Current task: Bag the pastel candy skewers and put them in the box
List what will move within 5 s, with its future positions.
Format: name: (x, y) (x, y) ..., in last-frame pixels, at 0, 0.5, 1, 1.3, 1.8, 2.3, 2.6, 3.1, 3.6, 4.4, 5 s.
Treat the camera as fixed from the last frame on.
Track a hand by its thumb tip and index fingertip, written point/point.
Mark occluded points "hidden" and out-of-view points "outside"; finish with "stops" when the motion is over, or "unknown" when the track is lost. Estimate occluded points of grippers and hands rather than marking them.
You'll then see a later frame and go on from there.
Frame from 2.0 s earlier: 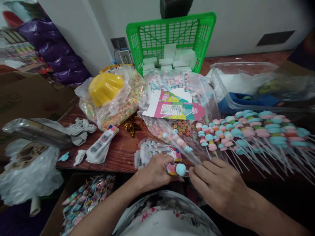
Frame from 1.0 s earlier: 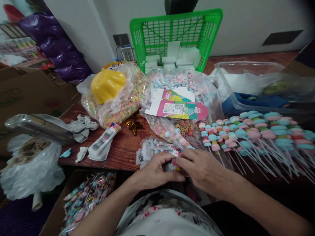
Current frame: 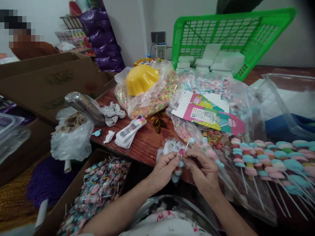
pastel candy skewer: (178, 168) (177, 181) (170, 186) (168, 167) (162, 161) (144, 155) (157, 156) (177, 161) (178, 172) (187, 159) (188, 164)
clear printed candy bag: (178, 170) (177, 186) (167, 190) (167, 169) (162, 161) (143, 159) (156, 158) (176, 164) (176, 174) (187, 159) (188, 164)
gold twist tie: hidden hidden hidden hidden hidden hidden (164, 141) (184, 146) (188, 161) hidden hidden
left hand: (182, 155)/(184, 163) (184, 166)/(183, 175) (186, 184)/(180, 190) (173, 168)/(171, 177) (162, 161)/(160, 171) (149, 143)/(150, 146) (165, 143)/(165, 145) (183, 150)/(182, 150) (192, 167)/(187, 171) (190, 167)/(190, 163) (189, 157)/(191, 140)
right hand: (186, 158)/(185, 158) (189, 160)/(186, 157) (190, 173)/(185, 176) (181, 162)/(175, 163) (172, 150)/(173, 156) (176, 131)/(174, 133) (173, 139)/(170, 140) (189, 152)/(183, 152) (190, 168)/(192, 173) (199, 166)/(196, 170) (186, 160)/(190, 169)

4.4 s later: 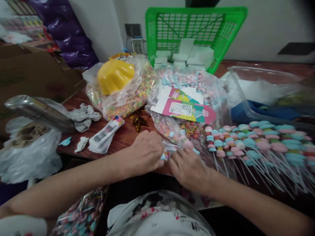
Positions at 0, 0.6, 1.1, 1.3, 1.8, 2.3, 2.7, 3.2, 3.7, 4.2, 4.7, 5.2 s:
pastel candy skewer: (163, 156) (159, 162) hidden hidden hidden hidden hidden hidden hidden hidden hidden hidden
clear printed candy bag: (163, 156) (159, 162) hidden hidden hidden hidden hidden hidden hidden hidden hidden hidden
pastel candy skewer: hidden hidden hidden hidden hidden (263, 147) (226, 154) (218, 165) (196, 169) (195, 163) (185, 160) (181, 162)
clear printed candy bag: hidden hidden (169, 151) (169, 151) (169, 151) (168, 151) (168, 153) (167, 154) (168, 154) (175, 154) (178, 157) (177, 159)
left hand: (165, 163)/(166, 159) (158, 155)/(160, 138) (112, 178)/(117, 174) (167, 163)/(170, 160) (164, 157)/(170, 157) (167, 155)/(168, 159) (163, 156)/(168, 157) (165, 155)/(163, 159) (168, 154)/(165, 159) (175, 167)/(178, 154) (184, 173)/(180, 162) (176, 166)/(176, 161)
right hand: (174, 161)/(173, 165) (159, 158)/(164, 166) (154, 182)/(151, 182) (203, 154)/(197, 154) (263, 154)/(261, 158) (276, 171)/(277, 163) (249, 178)/(246, 173) (244, 182)/(237, 182) (230, 186)/(222, 182) (228, 175)/(216, 169) (217, 166)/(201, 167) (211, 168)/(199, 172)

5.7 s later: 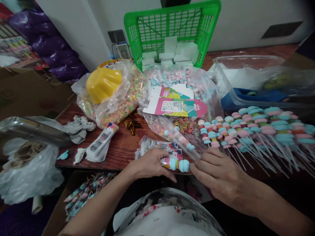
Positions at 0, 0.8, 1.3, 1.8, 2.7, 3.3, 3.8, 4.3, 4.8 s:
pastel candy skewer: (175, 164) (173, 163) (172, 155) (174, 159) (171, 161) (168, 156) (168, 155) (165, 150) (158, 149)
clear printed candy bag: (166, 163) (164, 162) (163, 155) (162, 158) (166, 161) (164, 156) (167, 155) (165, 150) (159, 152)
left hand: (178, 182)/(172, 169) (177, 178)/(169, 165) (177, 178)/(175, 152) (171, 180)/(167, 167) (179, 181)/(174, 168) (171, 175)/(174, 156) (176, 168)/(173, 160) (172, 148)/(174, 150) (159, 131)/(163, 129)
right hand: (203, 176)/(189, 174) (194, 164)/(192, 171) (194, 157)/(189, 160) (202, 164)/(193, 164) (193, 162)/(187, 163) (185, 156)/(178, 160) (184, 155)/(176, 159) (175, 144)/(174, 148) (162, 138)/(161, 136)

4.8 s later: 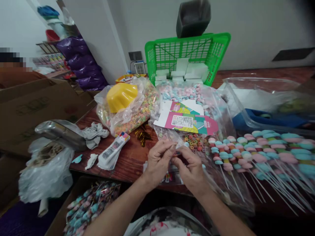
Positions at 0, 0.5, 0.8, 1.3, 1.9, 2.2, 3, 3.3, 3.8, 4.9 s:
pastel candy skewer: (171, 165) (180, 174) (172, 178) (158, 200) (132, 179) (130, 173) (145, 160) (151, 162) (166, 166) (169, 170)
clear printed candy bag: (171, 168) (180, 178) (171, 181) (156, 202) (131, 181) (129, 175) (144, 163) (150, 165) (166, 168) (168, 171)
gold twist tie: hidden hidden hidden hidden hidden hidden (151, 142) (156, 148) (172, 156) (175, 162)
left hand: (173, 147)/(176, 145) (182, 161)/(184, 166) (183, 164)/(181, 171) (177, 194)/(171, 201) (140, 164)/(140, 174) (135, 158)/(139, 164) (146, 146)/(147, 145) (153, 148)/(156, 149) (172, 157)/(173, 158) (175, 164)/(177, 173)
right hand: (175, 154)/(174, 152) (183, 159)/(181, 158) (186, 157)/(186, 156) (180, 185)/(176, 188) (155, 135)/(154, 138) (155, 132)/(154, 135) (157, 142)/(156, 146) (167, 156)/(164, 159) (172, 163)/(170, 164) (176, 166)/(178, 168)

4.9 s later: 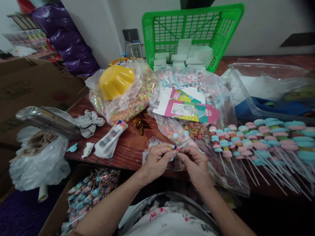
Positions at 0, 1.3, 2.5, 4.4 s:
pastel candy skewer: (170, 157) (189, 141) hidden hidden
clear printed candy bag: (169, 159) (188, 143) hidden hidden
gold twist tie: (177, 150) (195, 130) hidden hidden
left hand: (177, 152)/(179, 160) (191, 147)/(191, 148) unknown
right hand: (178, 154)/(179, 156) (199, 135)/(196, 140) (212, 165)/(207, 167) (252, 146)/(251, 151)

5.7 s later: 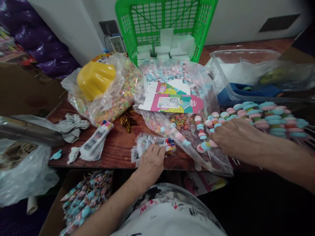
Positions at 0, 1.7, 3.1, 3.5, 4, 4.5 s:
pastel candy skewer: (211, 144) (216, 148) (169, 162) (170, 172) (165, 167) (165, 173)
clear printed candy bag: (157, 150) (151, 151) (153, 168) (158, 170) (163, 171) (160, 180)
left hand: (159, 156)/(164, 150) (153, 147)/(157, 149) (174, 181)/(170, 171) unknown
right hand: (221, 136)/(221, 142) (240, 157)/(237, 154) (198, 164)/(187, 162) (185, 173)/(178, 174) (196, 159)/(188, 169) (183, 155)/(179, 161)

